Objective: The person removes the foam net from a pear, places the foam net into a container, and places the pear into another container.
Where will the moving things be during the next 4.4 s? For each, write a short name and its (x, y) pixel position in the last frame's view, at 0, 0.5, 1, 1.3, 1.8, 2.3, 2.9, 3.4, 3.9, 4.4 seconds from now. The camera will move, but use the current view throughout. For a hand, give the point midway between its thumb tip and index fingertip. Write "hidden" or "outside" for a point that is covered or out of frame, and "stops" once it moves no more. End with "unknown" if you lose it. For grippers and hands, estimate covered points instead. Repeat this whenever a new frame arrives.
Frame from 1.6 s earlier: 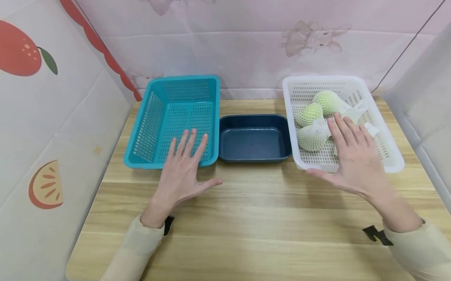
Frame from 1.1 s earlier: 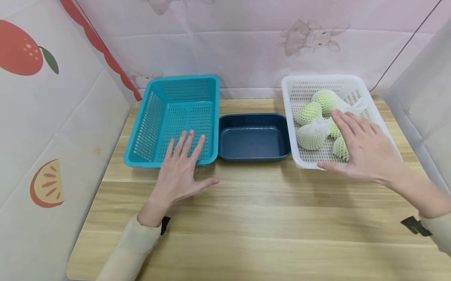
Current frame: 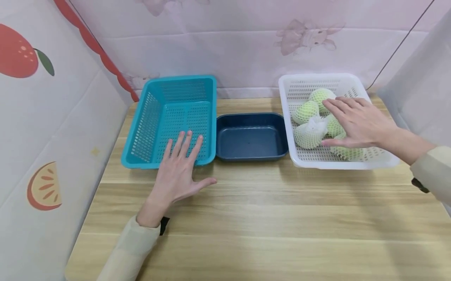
green pear: (308, 135) (308, 135) (308, 135) (308, 135) (306, 136) (307, 136) (312, 128) (311, 122) (305, 128) (297, 139)
white foam net: (310, 133) (310, 133) (310, 133) (310, 133) (304, 136) (306, 136) (310, 127) (310, 121) (306, 128) (300, 138)
right hand: (319, 123) (315, 125) (314, 136) (316, 144) (307, 144) (303, 138) (308, 129) (308, 125) (307, 137) (291, 141)

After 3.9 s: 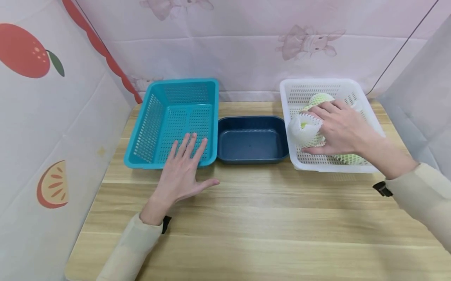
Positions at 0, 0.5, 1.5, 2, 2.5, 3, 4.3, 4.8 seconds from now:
green pear: (305, 130) (296, 140) (266, 172) (256, 187) (255, 193) stops
white foam net: (306, 130) (298, 138) (269, 171) (257, 186) (255, 192) (255, 195) stops
right hand: (307, 140) (291, 143) (260, 175) (254, 191) (252, 197) stops

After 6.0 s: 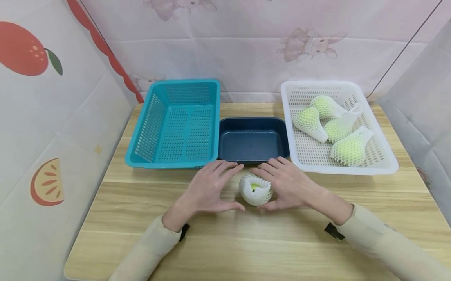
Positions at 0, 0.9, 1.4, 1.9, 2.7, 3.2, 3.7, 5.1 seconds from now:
green pear: (256, 190) (251, 187) (248, 186) (245, 179) (248, 177) (251, 176) (255, 176) (253, 179)
white foam net: (256, 190) (256, 188) (256, 188) (253, 181) (253, 178) (253, 176) (257, 176) (256, 180)
left hand: (240, 188) (245, 187) (245, 186) (239, 180) stops
right hand: (252, 189) (250, 186) (249, 186) (259, 186) (249, 176) (245, 174) (249, 175) (249, 178)

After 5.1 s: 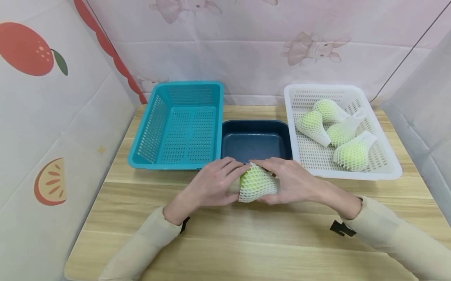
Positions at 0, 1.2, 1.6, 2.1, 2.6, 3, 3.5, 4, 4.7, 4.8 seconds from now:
green pear: (255, 182) (249, 178) (244, 175) (235, 172) (225, 170) (221, 170) stops
white foam net: (258, 183) (258, 179) (260, 176) (265, 167) (263, 153) (257, 145) (251, 144) (250, 145) (260, 145) (261, 145)
left hand: (244, 180) (240, 178) (236, 176) (227, 174) (216, 172) (211, 172) stops
right hand: (252, 181) (257, 180) (260, 178) (266, 169) (266, 153) (260, 145) (257, 144) stops

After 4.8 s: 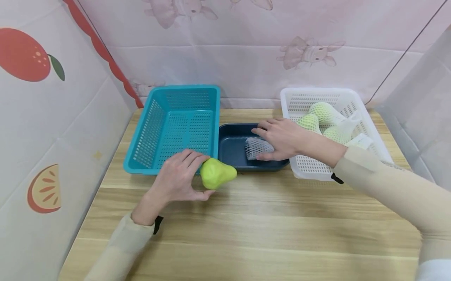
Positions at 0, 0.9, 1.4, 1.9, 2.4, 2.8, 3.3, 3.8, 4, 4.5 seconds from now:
green pear: (217, 173) (216, 171) (206, 160) (191, 140) (183, 122) (182, 114) (185, 113) (188, 119) (187, 121) (188, 117)
left hand: (207, 175) (205, 173) (196, 161) (180, 141) (173, 122) (174, 115) (178, 114) stops
right hand: (252, 144) (264, 161) (276, 166) (285, 169) (289, 170) stops

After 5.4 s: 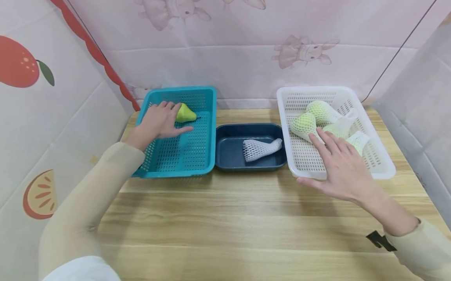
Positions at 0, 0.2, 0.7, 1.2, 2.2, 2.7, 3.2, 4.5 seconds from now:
left hand: (183, 116) (185, 120) (189, 131) (196, 146) (203, 165) (203, 167) unknown
right hand: (301, 157) (304, 153) (306, 146) (305, 133) (303, 120) (300, 120) stops

